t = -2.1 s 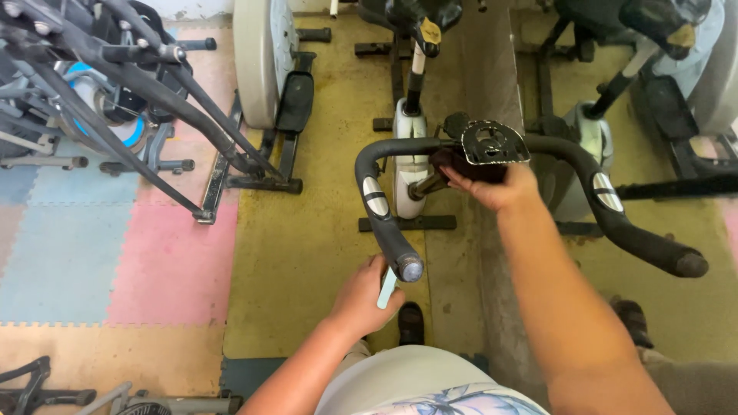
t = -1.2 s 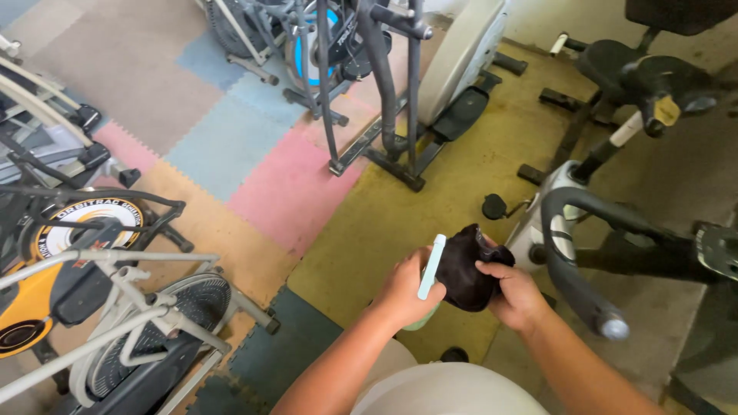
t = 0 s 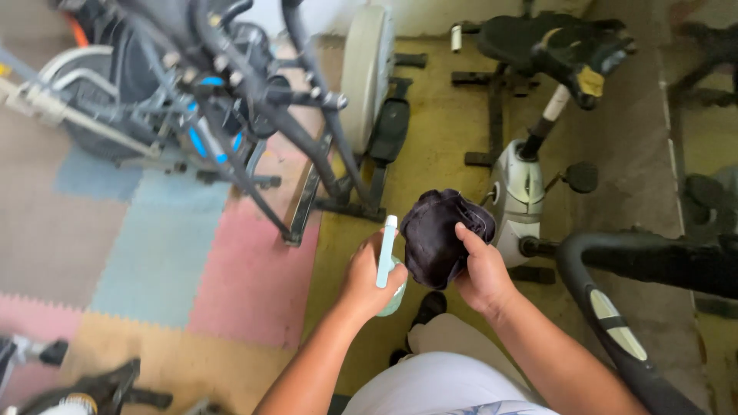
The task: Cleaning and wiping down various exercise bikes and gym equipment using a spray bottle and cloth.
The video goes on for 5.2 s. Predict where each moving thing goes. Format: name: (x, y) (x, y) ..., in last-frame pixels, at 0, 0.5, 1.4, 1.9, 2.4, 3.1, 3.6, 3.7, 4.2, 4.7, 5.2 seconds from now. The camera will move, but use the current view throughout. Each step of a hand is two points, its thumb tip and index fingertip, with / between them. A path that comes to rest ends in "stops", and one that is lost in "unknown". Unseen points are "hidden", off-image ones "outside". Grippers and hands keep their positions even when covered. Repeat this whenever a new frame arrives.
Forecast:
pale green spray bottle: (387, 261) (379, 183) (379, 149) (407, 158) (434, 157) (498, 128) (502, 123) stops
dark cleaning cloth: (439, 236) (430, 203) (426, 220) (432, 209) (435, 185) (457, 184) (494, 168) (488, 167) (497, 176) (498, 180) (495, 171)
left hand: (400, 266)/(391, 228) (388, 188)/(396, 161) (378, 156)/(400, 148) (404, 165)/(427, 155) (436, 162)/(442, 157) (499, 135)/(515, 124) (504, 128)/(517, 118) stops
right hand: (460, 223)/(441, 219) (433, 202)/(441, 194) (425, 226)/(437, 235) (434, 214)/(438, 218) (441, 190)/(446, 194) (460, 186)/(463, 191) (473, 175)/(498, 169) (466, 160)/(489, 158) (480, 169)/(501, 169) (498, 168)/(505, 173) (479, 163)/(490, 163)

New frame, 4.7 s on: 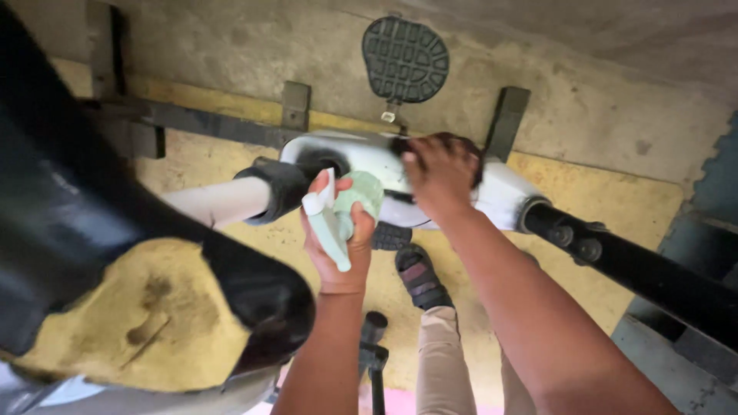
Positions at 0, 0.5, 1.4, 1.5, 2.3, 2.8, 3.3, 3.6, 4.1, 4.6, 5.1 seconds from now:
pale green spray bottle: (344, 210) (340, 210) (371, 195) (390, 184) (372, 161) (374, 165) (383, 162) (383, 158) (381, 163) (365, 184) (334, 207)
dark cleaning cloth: (444, 159) (436, 182) (492, 177) (491, 176) (436, 140) (434, 132) (484, 172) (454, 149) (476, 194) (445, 241) (389, 212)
left hand: (361, 203)/(321, 177) (357, 204)/(316, 175) (388, 189)/(370, 156) (405, 178)/(397, 136) (378, 151)/(364, 110) (381, 151)/(369, 112) (388, 153)/(377, 117) (390, 147)/(379, 110) (387, 150)/(383, 125) (378, 173)/(372, 148) (344, 198)/(316, 172)
right hand: (412, 157)/(419, 133) (420, 227)/(416, 195) (466, 211)/(479, 177) (461, 195)/(481, 168) (443, 121)/(442, 135) (445, 133)/(445, 143) (459, 199)/(476, 172) (464, 154)/(467, 150) (463, 229)/(468, 192) (471, 242)/(458, 222) (391, 227)/(397, 181)

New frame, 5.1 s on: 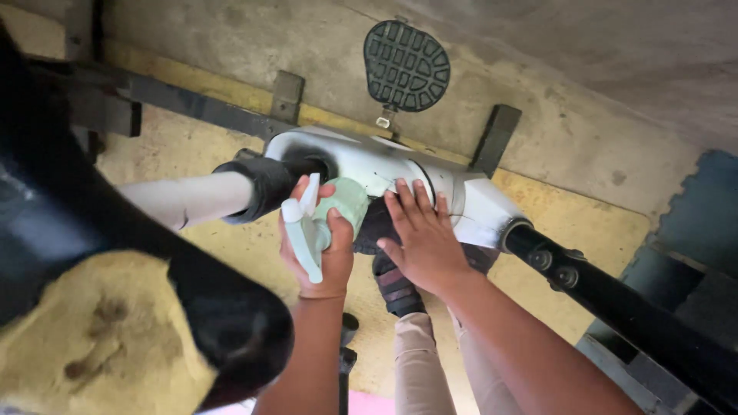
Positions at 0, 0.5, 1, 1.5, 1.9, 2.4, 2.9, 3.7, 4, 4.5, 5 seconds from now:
pale green spray bottle: (323, 221) (312, 221) (309, 217) (315, 216) (343, 181) (307, 302) (307, 309) (316, 312) (315, 311) (320, 304) (329, 303)
dark cleaning cloth: (381, 226) (387, 195) (344, 150) (416, 187) (403, 146) (429, 200) (320, 170) (325, 154) (326, 163) (275, 134) (407, 167)
left hand: (334, 212)/(304, 181) (325, 213)/(298, 184) (325, 211)/(296, 181) (327, 210)/(298, 182) (341, 209)/(314, 191) (318, 291)/(292, 275) (318, 299)/(293, 284) (327, 302)/(289, 283) (325, 301)/(289, 283) (331, 298)/(294, 277) (341, 299)/(304, 276)
right hand: (382, 242)/(392, 194) (403, 191)/(413, 153) (354, 161)/(335, 131) (416, 226)/(404, 198) (399, 180)/(385, 142) (463, 233)/(417, 226) (333, 211)/(310, 194) (346, 189)/(325, 174) (352, 193)/(323, 180) (298, 169)/(272, 156) (431, 196)/(403, 179)

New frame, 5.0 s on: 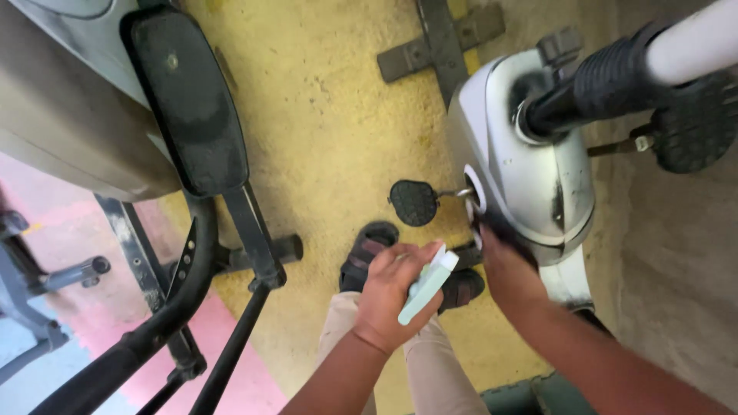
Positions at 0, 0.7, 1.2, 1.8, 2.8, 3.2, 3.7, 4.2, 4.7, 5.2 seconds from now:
pale green spray bottle: (426, 286) (417, 278) (421, 289) (414, 287) (450, 212) (396, 249) (397, 311) (387, 323) (440, 314) (470, 226)
dark cleaning cloth: (503, 233) (496, 232) (483, 205) (475, 142) (540, 122) (478, 169) (455, 182) (489, 284) (505, 297) (484, 281)
left hand: (432, 291)/(437, 244) (426, 281)/(424, 241) (428, 290)/(429, 249) (423, 290)/(424, 247) (467, 213)/(461, 161) (397, 262)/(406, 214) (402, 322)/(411, 271) (387, 338)/(389, 316) (471, 307)/(491, 273) (479, 235)/(485, 188)
right hand: (492, 268)/(487, 234) (495, 275)/(493, 256) (494, 252)/(480, 220) (483, 189)/(477, 153) (516, 139)/(551, 95) (472, 211)/(469, 185) (442, 208)/(459, 174) (481, 303)/(493, 281) (431, 295)/(448, 274) (443, 284)/(483, 269)

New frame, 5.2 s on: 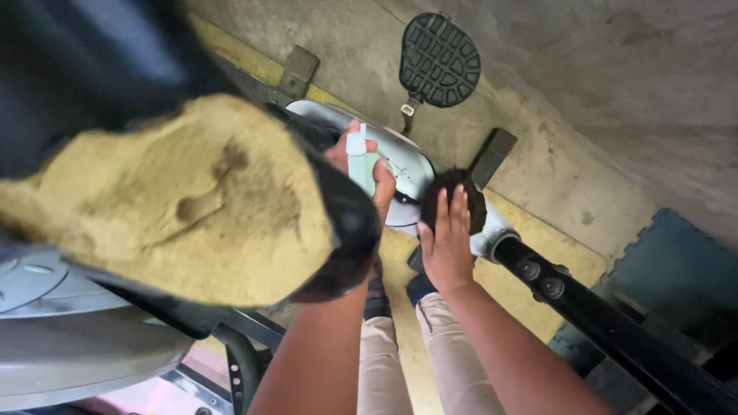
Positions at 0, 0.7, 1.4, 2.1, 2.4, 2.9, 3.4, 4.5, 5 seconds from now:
pale green spray bottle: (363, 165) (389, 177) (388, 181) (384, 179) (384, 175) (385, 179) (383, 183) (416, 376) outside
dark cleaning cloth: (452, 199) (426, 144) (446, 178) (457, 204) (453, 217) (447, 208) (438, 195) (519, 283) (481, 264)
left hand: (377, 167)/(348, 129) (405, 169)/(393, 139) (399, 172)/(390, 140) (397, 174)/(385, 142) (397, 169)/(387, 137) (397, 169)/(388, 140) (397, 175)/(385, 144) (427, 361)/(441, 329) outside/(452, 380)
right hand: (420, 225)/(445, 190) (400, 136)/(398, 126) (452, 182)/(456, 171) (463, 196)/(472, 204) (458, 210)/(459, 213) (461, 209)/(459, 214) (423, 205)/(430, 182) (484, 278)/(491, 251) (485, 273)/(497, 274)

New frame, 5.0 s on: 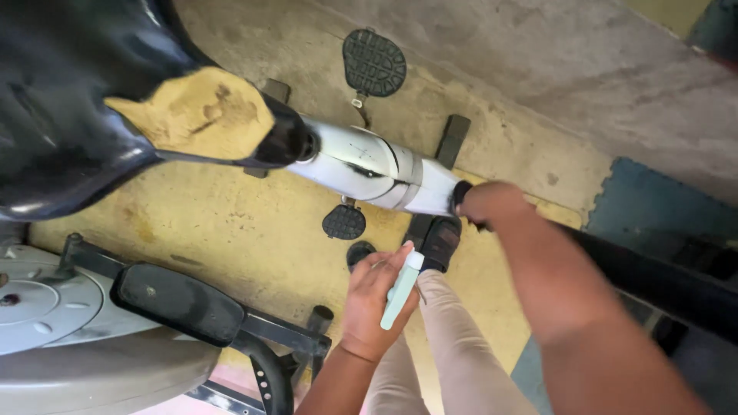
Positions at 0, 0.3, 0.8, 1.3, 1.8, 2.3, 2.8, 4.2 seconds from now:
pale green spray bottle: (401, 290) (416, 309) (462, 344) (484, 366) (552, 379) (499, 384) (492, 385) outside
dark cleaning cloth: (464, 198) (490, 204) (588, 239) (579, 241) (524, 366) (617, 304) (558, 268) (660, 325)
left hand: (411, 284)/(408, 244) (424, 303)/(426, 260) (467, 346)/(479, 296) (480, 379)/(498, 315) (546, 405)/(558, 353) (501, 403)/(500, 353) (495, 403)/(502, 354) outside
right hand: (467, 203)/(481, 202) (475, 212)/(481, 192) (581, 254)/(582, 200) (527, 259)/(531, 218) (525, 369)/(517, 334) (605, 360)/(595, 318) (512, 271)/(516, 232) (713, 287)/(687, 282)

